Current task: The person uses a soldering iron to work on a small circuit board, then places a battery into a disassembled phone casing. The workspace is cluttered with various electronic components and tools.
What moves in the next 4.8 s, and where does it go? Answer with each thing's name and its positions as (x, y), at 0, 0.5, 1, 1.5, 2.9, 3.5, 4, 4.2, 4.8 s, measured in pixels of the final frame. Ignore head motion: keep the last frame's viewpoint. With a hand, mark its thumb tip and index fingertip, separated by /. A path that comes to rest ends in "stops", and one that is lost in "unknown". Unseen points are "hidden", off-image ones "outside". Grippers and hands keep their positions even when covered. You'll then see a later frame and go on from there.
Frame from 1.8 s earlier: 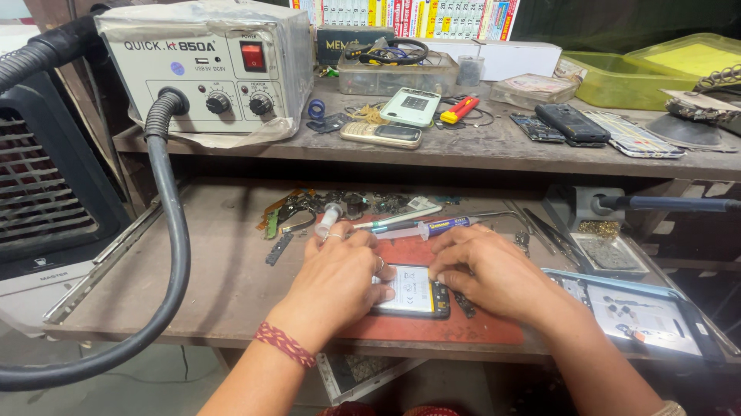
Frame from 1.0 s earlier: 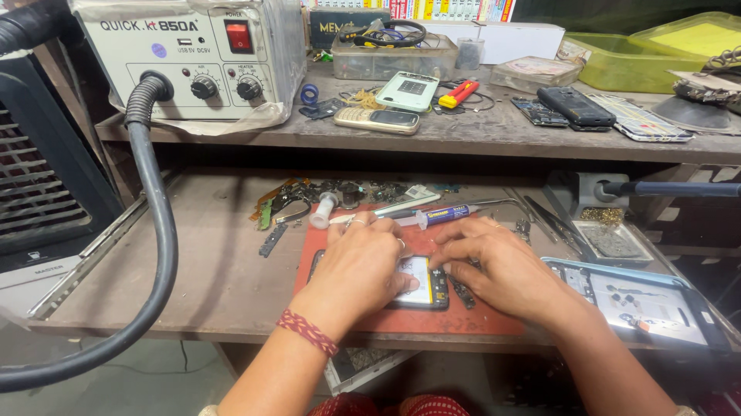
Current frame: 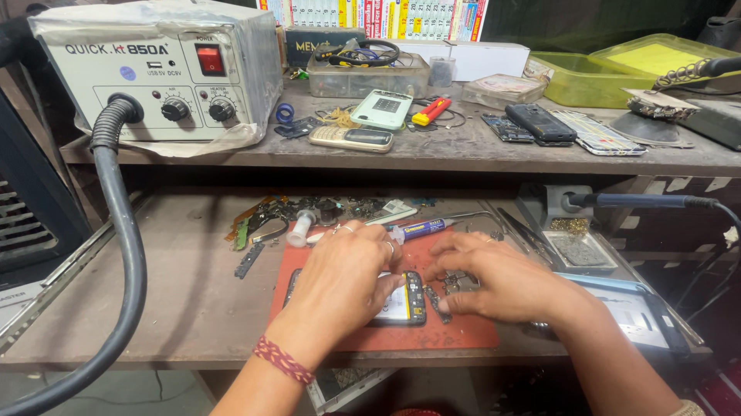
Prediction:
small narrow circuit board: (438, 304) (446, 305) (430, 289) (430, 267) (419, 285) (416, 283) (417, 287) (419, 289) (419, 295)
left hand: (400, 283)/(390, 273) (396, 287)/(390, 273) (410, 289)/(407, 274) (434, 271)/(444, 258) (416, 269)/(412, 261) (412, 266)/(411, 257) (405, 277)/(410, 259) (401, 280)/(407, 261) (411, 284)/(413, 262)
right hand: (445, 314)/(423, 278) (444, 300)/(433, 274) (436, 274)/(437, 274) (437, 254)/(437, 266) (427, 260)/(426, 260) (427, 260)/(427, 261) (425, 267)/(427, 267) stops

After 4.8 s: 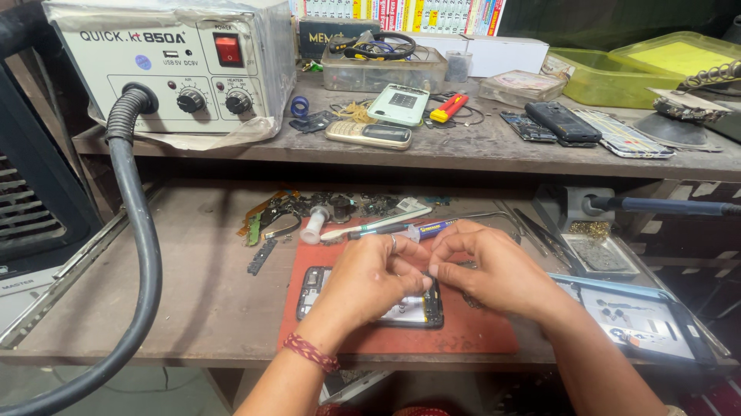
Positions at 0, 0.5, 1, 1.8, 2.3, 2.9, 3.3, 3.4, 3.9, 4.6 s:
left hand: (423, 285)/(425, 262) (440, 283)/(427, 253) (421, 271)/(426, 250) (424, 278)/(424, 247) (421, 279)/(420, 249) (424, 289)/(428, 256) (426, 295)/(430, 260) (428, 297)/(431, 259) (429, 305)/(435, 257) (423, 297)/(434, 248)
right hand: (436, 272)/(441, 273) (437, 265)/(442, 265) (429, 257)/(443, 263) (429, 264)/(436, 264) (436, 261)/(441, 271) (434, 273)/(440, 268) (429, 271)/(438, 266) (431, 276)/(436, 268) (426, 276)/(429, 254) (446, 260)/(441, 253)

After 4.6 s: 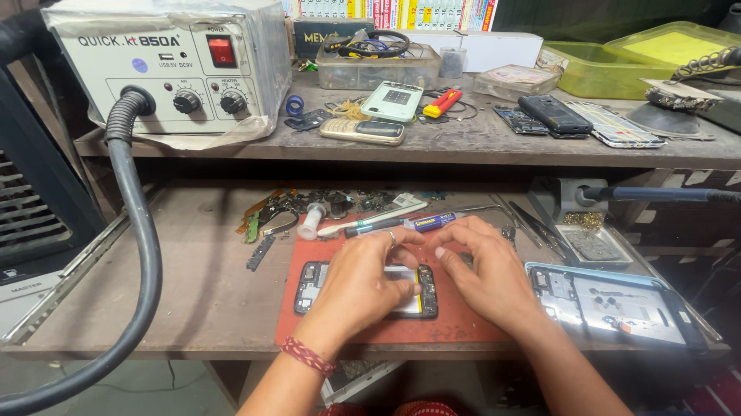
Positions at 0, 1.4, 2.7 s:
left hand: (416, 289)/(427, 241) (425, 301)/(434, 253) (408, 280)/(422, 245)
right hand: (439, 253)/(435, 246) (448, 258)/(439, 251) (449, 266)/(437, 270)

